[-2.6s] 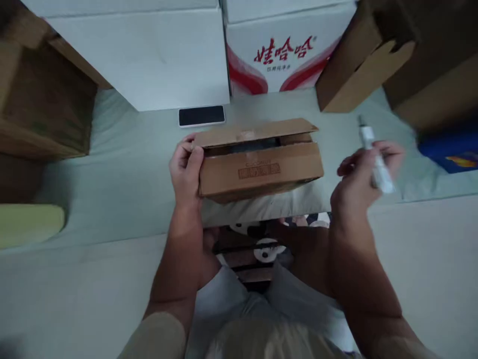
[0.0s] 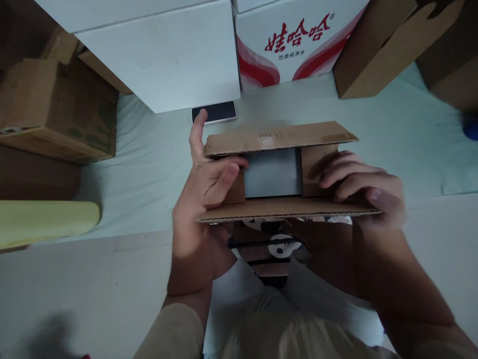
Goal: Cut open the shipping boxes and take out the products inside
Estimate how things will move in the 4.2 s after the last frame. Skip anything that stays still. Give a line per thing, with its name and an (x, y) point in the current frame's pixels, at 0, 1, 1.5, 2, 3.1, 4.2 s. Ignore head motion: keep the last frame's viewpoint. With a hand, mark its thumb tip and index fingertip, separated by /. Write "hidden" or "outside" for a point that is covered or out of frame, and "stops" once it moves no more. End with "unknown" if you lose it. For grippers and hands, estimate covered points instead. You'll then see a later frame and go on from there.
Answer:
brown cardboard shipping box with green print: (278, 177) (272, 165) (265, 167) (289, 163) (298, 155) (293, 151)
light blue and white product box: (273, 174) (273, 174) (273, 174) (273, 174) (285, 146) (290, 150)
left hand: (236, 170)/(240, 169) (248, 175)/(250, 180) (171, 157)/(202, 177) (272, 131)/(247, 169) (263, 90)/(258, 125) (284, 185)/(304, 127)
right hand: (365, 191)/(337, 206) (313, 175)/(307, 178) unknown

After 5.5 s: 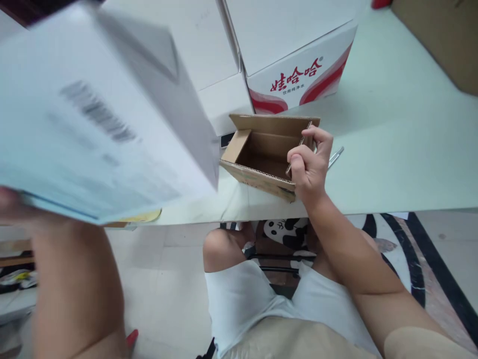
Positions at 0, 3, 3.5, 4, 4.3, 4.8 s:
brown cardboard shipping box with green print: (269, 157) (257, 144) stops
light blue and white product box: hidden (422, 106) (367, 86) (356, 67) (345, 62) (345, 62)
right hand: (294, 155)/(285, 164) outside/(455, 127) (421, 77)/(410, 100) (391, 61)/(385, 70) (360, 75)/(356, 78) (292, 162)/(295, 142)

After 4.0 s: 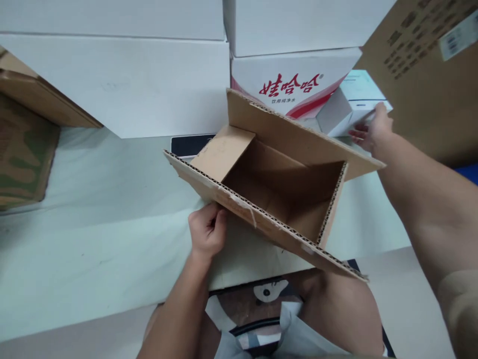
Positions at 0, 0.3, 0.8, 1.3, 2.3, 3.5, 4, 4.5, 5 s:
brown cardboard shipping box with green print: (273, 184) (273, 184) (273, 184) (276, 195) (433, 138) (375, 81) (371, 75) (375, 105) (375, 105)
light blue and white product box: (355, 105) (352, 95) (352, 95) (352, 95) (352, 95) hidden hidden hidden hidden
left hand: (223, 209)/(211, 234) (214, 206)/(208, 227) (194, 210)/(193, 233) (186, 217)/(190, 238) (206, 211)/(199, 233) (221, 207)/(206, 226) (227, 211)/(212, 226) (177, 234)/(174, 254) (85, 266)/(95, 287)
right hand: (372, 109)/(361, 114) (346, 113)/(340, 114) (348, 242)/(338, 200) (340, 242)/(356, 225) (450, 168)/outside (387, 95)/(417, 69) (368, 101)/(389, 70) (224, 152)/(238, 155) outside

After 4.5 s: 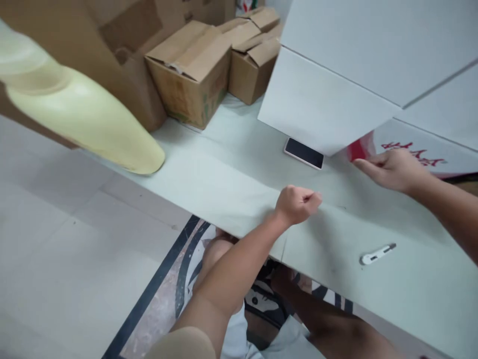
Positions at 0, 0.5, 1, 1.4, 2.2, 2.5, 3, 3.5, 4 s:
white utility knife: (378, 254) (378, 254) (378, 254) (378, 254) (376, 249) (367, 247) (368, 248) (384, 248) outside
brown cardboard shipping box with clear tape: (190, 72) (190, 72) (207, 79) (224, 99) (291, 205) (263, 202) (284, 207) (305, 207) (330, 203)
left hand: (323, 194)/(300, 205) (277, 178)/(261, 191) (263, 169)/(247, 184) (186, 152)/(193, 159) (312, 167)/(299, 147) (321, 170)/(317, 149) (343, 179)/(330, 155) (349, 305)/(349, 234) (355, 277)/(376, 222)
right hand: (354, 165)/(377, 174) (185, 84)/(197, 81) (177, 71)/(195, 78) (234, 119)/(245, 126) (386, 246)/(387, 260) (380, 243)/(381, 245) (378, 248)/(384, 245) (411, 261)/(412, 248) outside

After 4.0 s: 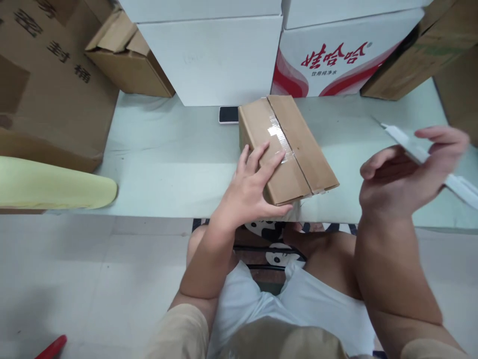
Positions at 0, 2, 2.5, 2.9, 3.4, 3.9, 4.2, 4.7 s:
white utility knife: (426, 160) (375, 174) (369, 201) (371, 194) (373, 184) (372, 190) (375, 188) (377, 186)
left hand: (287, 209)/(284, 153) (272, 183)/(282, 161) (275, 187)/(278, 163) (272, 192)/(272, 164) (269, 190)/(272, 162) stops
right hand: (441, 144)/(412, 144) (351, 130)/(321, 158) (328, 157)/(311, 169) unknown

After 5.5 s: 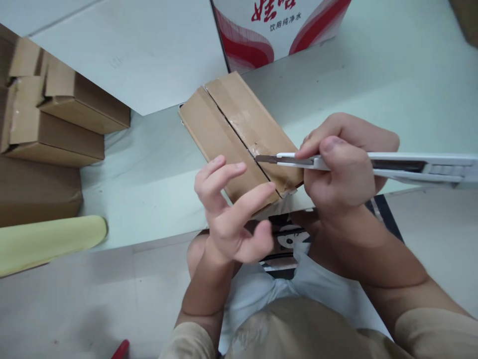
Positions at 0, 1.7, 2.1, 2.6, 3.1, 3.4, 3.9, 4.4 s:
white utility knife: (373, 166) (345, 157) (274, 185) (325, 125) (318, 155) hidden hidden hidden
brown cardboard shipping box with clear tape: (240, 142) (221, 154) (198, 167) (186, 174) (198, 170) (234, 180) (228, 170) (250, 184)
left hand: (272, 217)/(269, 185) (202, 206)/(200, 216) (206, 219)/(209, 219) (173, 228)/(199, 216) (142, 191)/(144, 202) (143, 189)/(148, 199) (154, 173)/(131, 182) (206, 195)/(201, 193)
right hand: (314, 145)/(295, 166) (393, 110)/(307, 141) (256, 196)/(244, 172) (298, 129)/(300, 116) (315, 151)/(321, 138) (312, 112)/(300, 111) (316, 128)/(302, 132) (410, 118)/(328, 168)

